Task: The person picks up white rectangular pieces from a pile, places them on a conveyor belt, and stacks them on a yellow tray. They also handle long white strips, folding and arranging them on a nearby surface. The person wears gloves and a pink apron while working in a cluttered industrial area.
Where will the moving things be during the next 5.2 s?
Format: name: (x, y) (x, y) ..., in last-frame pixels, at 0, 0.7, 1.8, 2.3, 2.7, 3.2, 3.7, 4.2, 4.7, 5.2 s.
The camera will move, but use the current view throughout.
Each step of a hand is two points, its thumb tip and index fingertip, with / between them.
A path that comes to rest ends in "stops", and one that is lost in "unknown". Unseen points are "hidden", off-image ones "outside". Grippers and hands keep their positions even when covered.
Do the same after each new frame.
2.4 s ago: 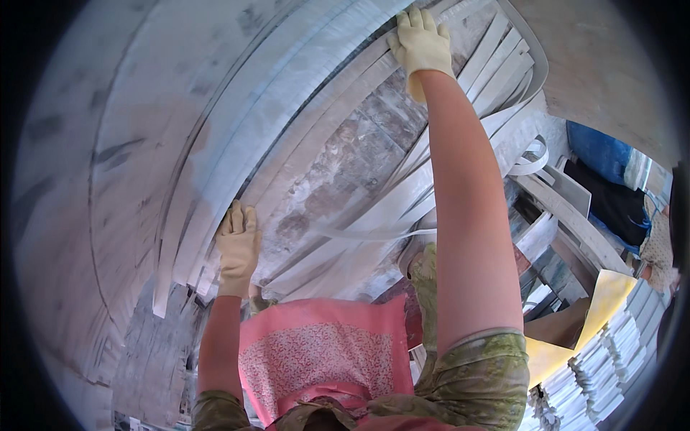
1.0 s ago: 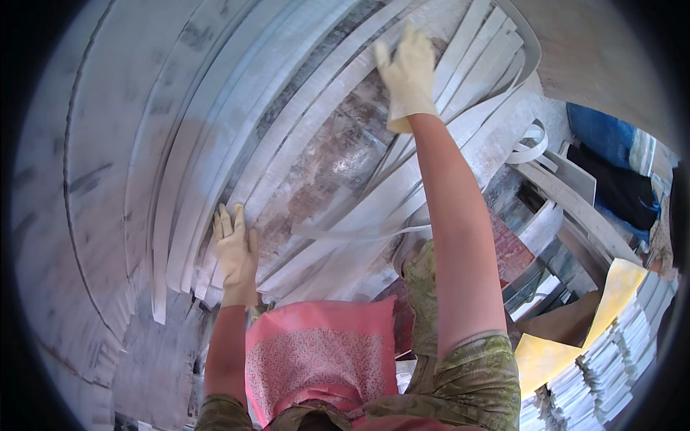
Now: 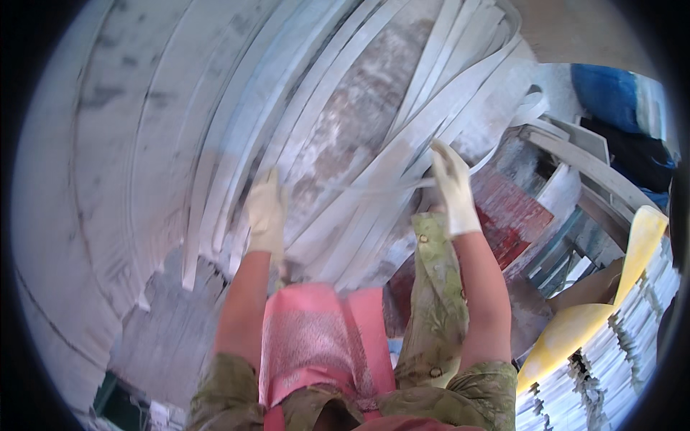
long flexible white strip: (483, 163) (483, 163) (489, 160) (485, 218) (442, 229) (369, 172) (330, 154) (298, 178) (288, 172) hidden
left hand: (283, 186)/(273, 166) (329, 208)/(318, 184) (362, 232)/(355, 220) (333, 325)/(320, 318) (223, 376)/(226, 374) (228, 360)/(231, 359) (236, 335)/(219, 317) (175, 324)/(183, 307) (222, 307)/(229, 302) (213, 301)/(213, 293)
right hand: (433, 153)/(434, 141) (360, 265)/(361, 258) (383, 268)/(373, 255) (446, 230)/(432, 218) (490, 207)/(476, 188) (454, 121)/(455, 101) (426, 233)/(427, 206) (420, 347)/(417, 342) (406, 377)/(407, 367) (381, 388)/(386, 379)

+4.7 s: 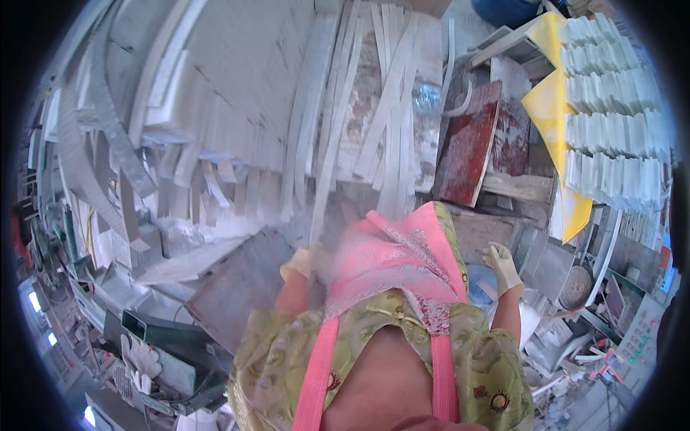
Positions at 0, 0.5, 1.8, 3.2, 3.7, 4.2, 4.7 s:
stack of white tiles: hidden hidden (580, 302) (596, 268) (608, 275) (619, 248) (588, 222)
left hand: (314, 242)/(319, 246) (304, 254)/(303, 251) (581, 263)/(578, 260) (603, 261)/(599, 258) (620, 266)/(609, 266) (625, 251)/(621, 244) (590, 225)/(581, 201)
right hand: (490, 245)/(488, 242) (480, 287)/(481, 281) (574, 301)/(586, 303) (589, 274)/(602, 267) (598, 278)/(616, 273) (607, 251)/(631, 241) (582, 237)/(607, 212)

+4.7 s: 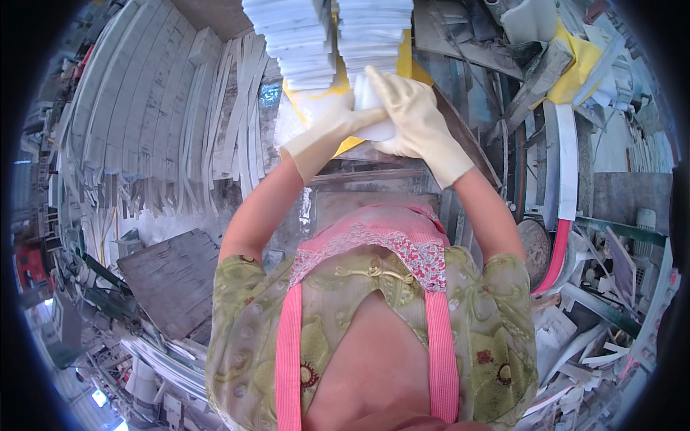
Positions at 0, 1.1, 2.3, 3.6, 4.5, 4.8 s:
stack of white tiles: (372, 110) (329, 124) (290, 115) (320, 121) (313, 120) (292, 126)
small bunch of white tiles: hidden hidden (553, 209) (512, 144) hidden hidden
left hand: (383, 112)/(367, 93) (314, 128)/(313, 117) (292, 96)/(280, 101) (333, 110)/(311, 118) (308, 105)/(286, 102) (286, 107)/(264, 105)
right hand: (379, 138)/(373, 68) (399, 101)/(392, 94) (543, 223)/(564, 208) (523, 142)/(516, 133) (552, 164)/(551, 156) (551, 181)/(564, 159)

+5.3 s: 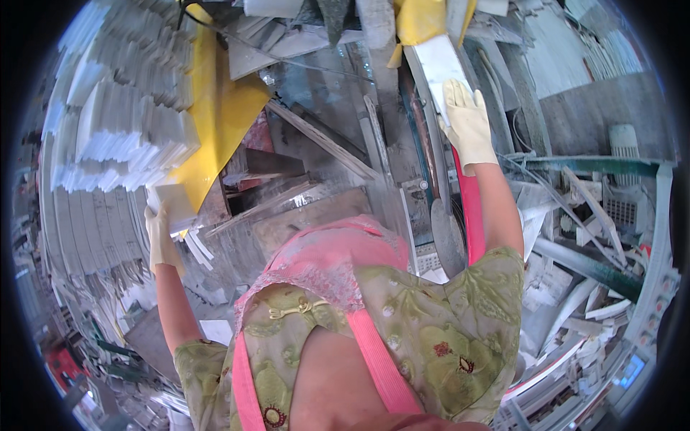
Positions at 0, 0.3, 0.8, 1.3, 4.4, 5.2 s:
small bunch of white tiles: (450, 92) (447, 78) (237, 158) (179, 212) hidden hidden
small bunch of white tiles: hidden hidden hidden hidden (452, 120) (324, 119)
left hand: (161, 197)/(151, 197) (168, 196)/(158, 194) (178, 189)/(168, 196) (175, 194)/(167, 186) (166, 191)/(149, 193) (175, 190)/(164, 182)
right hand: (444, 120)/(449, 82) (453, 107)/(446, 75) (252, 145)/(259, 141) (178, 230)/(181, 193) (455, 144)/(467, 117) (315, 114)/(324, 113)

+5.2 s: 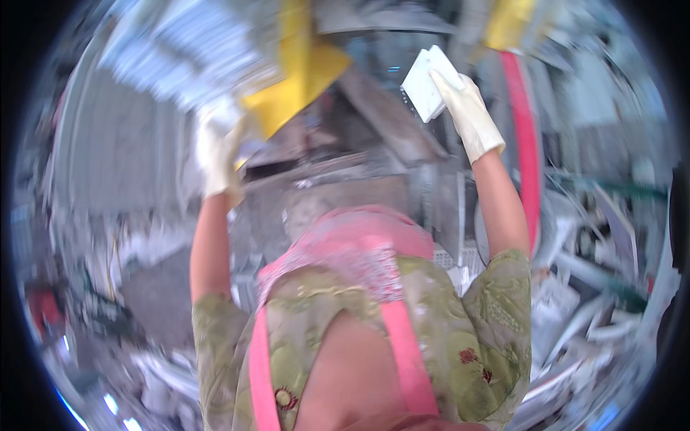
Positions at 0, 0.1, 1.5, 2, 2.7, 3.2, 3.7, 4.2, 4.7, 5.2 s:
stack of white tiles: (232, 124) (234, 124) (233, 135) (229, 140) (237, 131) (238, 127) (239, 128) (240, 129) (241, 125) (244, 122)
small bunch of white tiles: (430, 83) (325, 92) hidden hidden hidden hidden hidden hidden hidden hidden
white rectangular tile: hidden hidden (504, 56) (503, 57) (511, 100) (514, 106) (513, 109) (510, 109) (522, 117) (498, 84)
left hand: (241, 117)/(225, 108) (248, 120)/(217, 112) (231, 125)/(197, 126) (226, 131)/(192, 131) (237, 121)/(200, 124) (239, 117)/(203, 117) unknown
right hand: (428, 74)/(427, 79) (328, 82)/(323, 82) (507, 50)/(495, 53) (542, 56)/(544, 61) (503, 113)/(525, 101) (518, 120)/(538, 108) (527, 120)/(531, 102) (515, 105)/(514, 92) (516, 138)/(515, 107) (502, 81)/(496, 80)

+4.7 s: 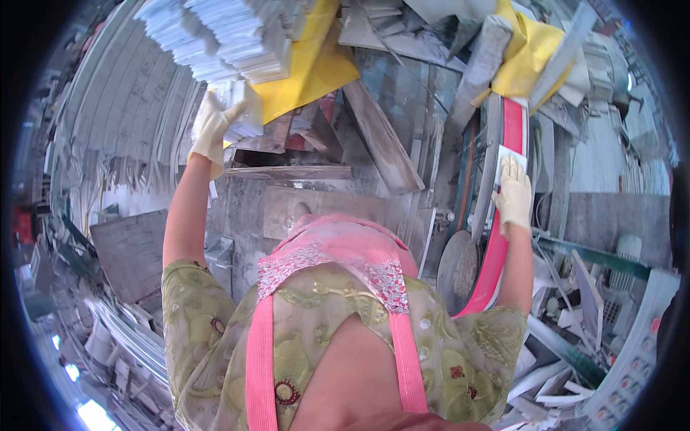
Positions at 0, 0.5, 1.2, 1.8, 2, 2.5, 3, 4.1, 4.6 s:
white rectangular tile: (511, 168) (491, 128) (252, 100) hidden hidden hidden hidden hidden hidden
left hand: (246, 102)/(230, 89) (256, 105)/(217, 88) (246, 92)/(234, 93) (271, 84)/(240, 80) (280, 90)/(246, 79) (255, 117)/(234, 85) (228, 123)/(204, 121) (247, 132)/(221, 103) (236, 140)/(220, 97)
right hand: (500, 187)/(506, 156) (494, 125)/(489, 123) (247, 123)/(264, 91) (251, 144)/(269, 103) (250, 146)/(269, 104) (274, 95)/(277, 90) (254, 75)/(243, 85) (242, 86)/(239, 95) (274, 112)/(282, 91)

